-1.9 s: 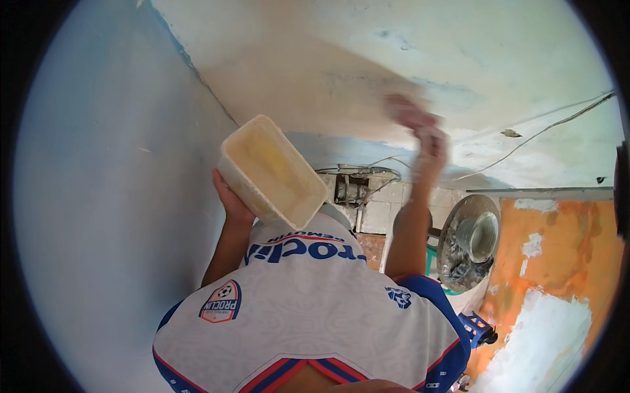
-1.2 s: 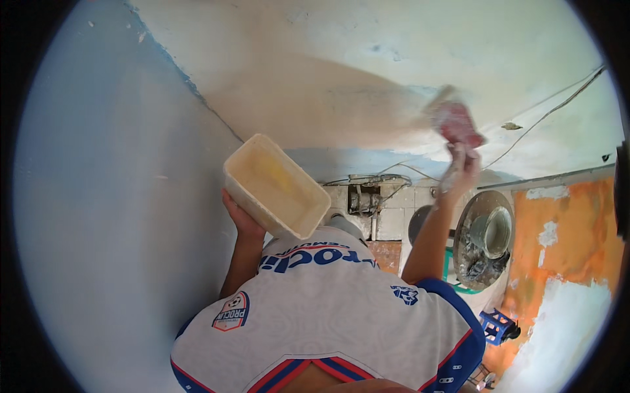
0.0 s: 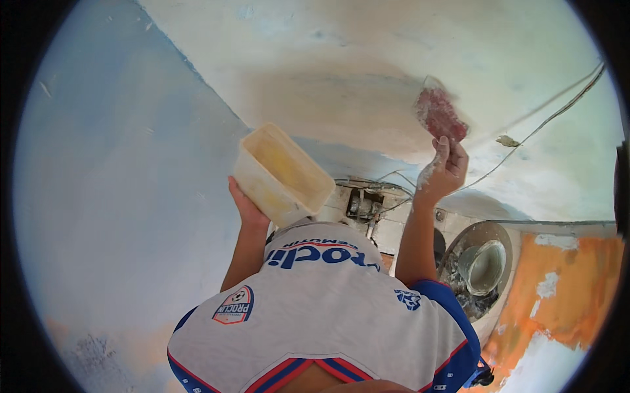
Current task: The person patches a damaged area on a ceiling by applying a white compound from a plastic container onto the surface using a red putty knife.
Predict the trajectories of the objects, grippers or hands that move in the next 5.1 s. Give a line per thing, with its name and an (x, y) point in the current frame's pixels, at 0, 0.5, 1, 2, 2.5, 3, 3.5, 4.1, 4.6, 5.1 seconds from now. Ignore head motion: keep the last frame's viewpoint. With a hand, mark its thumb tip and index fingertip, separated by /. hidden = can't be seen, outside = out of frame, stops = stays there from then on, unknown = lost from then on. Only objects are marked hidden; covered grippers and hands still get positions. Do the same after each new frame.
translucent plastic container: (282, 175) (307, 185) (327, 206) (311, 188) (279, 147) (258, 152) (255, 153) (250, 153) (248, 155) (245, 157)
red putty knife: (440, 115) (361, 210) (365, 226) (365, 188) (311, 150) (358, 102) (374, 113) (398, 111) (339, 98) (390, 104)
left hand: (230, 176)/(254, 156) (232, 184)/(260, 155) (235, 223)/(262, 143) (244, 195)/(258, 155) (225, 144)/(254, 126) (205, 149)/(232, 134) (201, 149)/(228, 134) (195, 152)/(222, 135) (196, 153)/(220, 133) (193, 154)/(217, 131)
right hand: (444, 139)/(447, 137) (397, 218)/(394, 207) (383, 259)/(374, 242) (388, 215)/(391, 216) (344, 165)/(347, 159) (370, 118)/(377, 114) (378, 130)/(384, 127) (398, 127)/(402, 123) (352, 115)/(358, 109) (399, 120)/(401, 118)

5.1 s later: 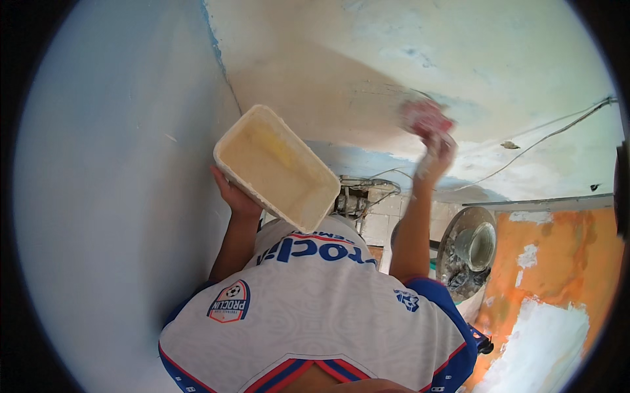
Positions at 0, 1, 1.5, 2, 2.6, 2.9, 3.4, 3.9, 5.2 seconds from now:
translucent plastic container: (276, 168) (268, 169) (268, 163) (268, 157) (350, 190) (371, 202) (413, 223) (386, 193) (315, 164)
red putty knife: (426, 118) (393, 110) (448, 125) (458, 138) (463, 159) (445, 229) (451, 234) (457, 216) (385, 115)
right hand: (435, 133)/(436, 131) (410, 126)/(413, 124) (456, 141)/(457, 140) (464, 155)/(465, 154) (480, 172)/(487, 163) (467, 229)/(466, 230) (458, 250)/(457, 242) (470, 223)/(475, 220) (399, 135)/(404, 129)

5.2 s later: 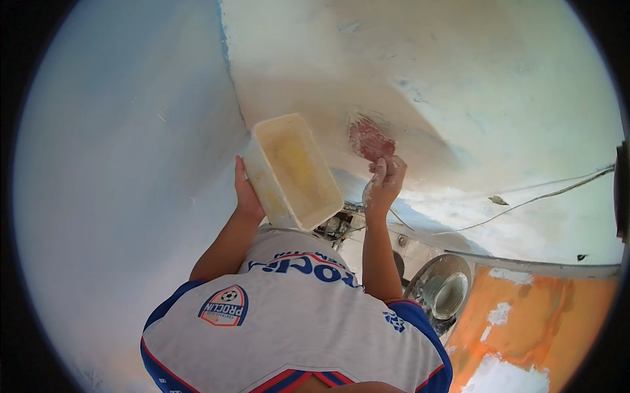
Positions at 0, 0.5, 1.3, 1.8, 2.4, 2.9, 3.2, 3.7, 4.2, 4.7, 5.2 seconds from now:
translucent plastic container: (291, 173) (265, 178) (258, 170) (265, 169) (260, 165) (262, 166) (265, 168) stops
red putty knife: (371, 140) (402, 164) (423, 165) (352, 136) (441, 172) (421, 165) (442, 179) (366, 144) (335, 132) (364, 129) (440, 168)
left hand: (239, 157)/(275, 148) (213, 158)/(244, 148) (211, 152)/(239, 141) (219, 150)/(248, 141) (214, 148)/(242, 139) (215, 149)/(243, 139) (215, 148)/(244, 138) (216, 150)/(245, 140) (216, 153)/(245, 143) (221, 150)/(250, 143) unknown
right hand: (381, 162)/(388, 157) (404, 180)/(409, 179) (420, 182)/(421, 180) (375, 159)/(375, 156) (444, 190)/(444, 188) (417, 182)/(416, 180) (439, 194)/(438, 190) (379, 166)/(381, 162) (355, 155)/(358, 150) (374, 156)/(377, 153) (441, 190)/(440, 187)

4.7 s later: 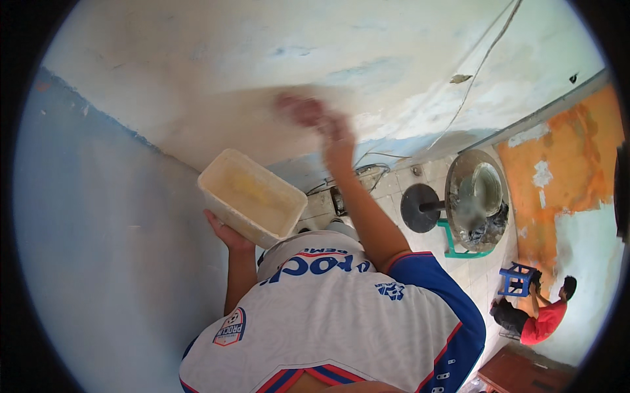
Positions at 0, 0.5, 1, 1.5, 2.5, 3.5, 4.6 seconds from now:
translucent plastic container: (251, 198) (251, 203) (251, 207) (253, 205) hidden (317, 218) (378, 216)
red putty knife: (300, 109) (388, 92) (418, 98) (410, 105) (403, 105) (430, 87) (469, 180)
right hand: (325, 124)/(326, 120) (403, 110)/(401, 107) (415, 118)/(414, 116) (418, 125)/(418, 122) (410, 126)/(409, 122) (437, 110)/(441, 104) (482, 198)/(489, 196)

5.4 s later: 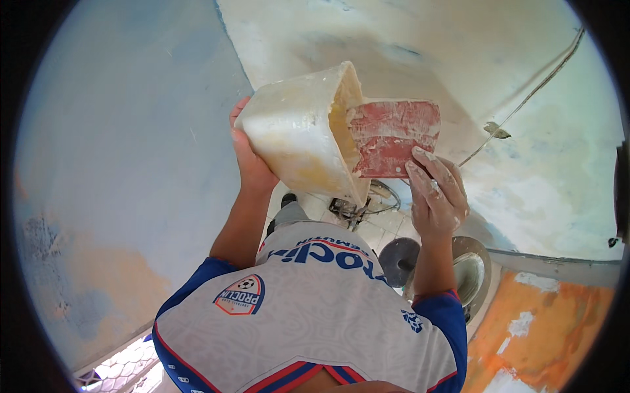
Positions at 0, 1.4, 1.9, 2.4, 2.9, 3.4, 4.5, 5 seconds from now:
translucent plastic container: (307, 133) hidden (259, 107) (258, 113) (261, 114) (260, 116) (253, 111) (267, 109)
red putty knife: (393, 138) (403, 92) (411, 91) (431, 107) (388, 80) (406, 96) (435, 105) (388, 85)
right hand: (410, 173)/(412, 166) (407, 107)/(410, 104) (418, 111)/(421, 110) (425, 121)/(424, 117) (400, 103)/(401, 101) (406, 110)/(406, 108) (429, 121)/(430, 118) (402, 104)/(404, 100)

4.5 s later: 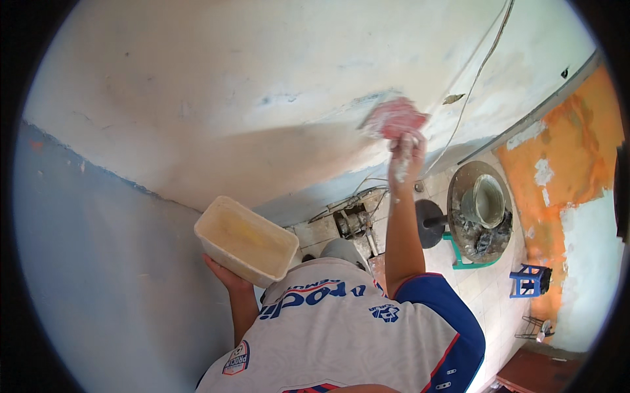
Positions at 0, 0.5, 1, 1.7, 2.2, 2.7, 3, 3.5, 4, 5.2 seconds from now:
translucent plastic container: (246, 242) (260, 232) (280, 234) (288, 242) (290, 243) (291, 244) (296, 239) (288, 235) (261, 260) (241, 267)
red putty knife: (396, 118) (352, 134) (397, 108) (408, 108) (360, 125) (372, 126) (378, 131) (420, 104) (337, 268) (298, 288)
left hand: (203, 255)/(218, 232) (210, 251)/(225, 224) (225, 257)/(239, 227) (234, 265)/(248, 234) unknown
right hand: (402, 136)/(400, 132) (375, 142)/(374, 136) (404, 123)/(401, 120) (414, 126)/(411, 122) (395, 128)/(392, 125) (394, 135)/(394, 132) (410, 134)/(405, 130) (428, 127)/(428, 122) (378, 264)/(365, 262) (331, 298)/(322, 307)

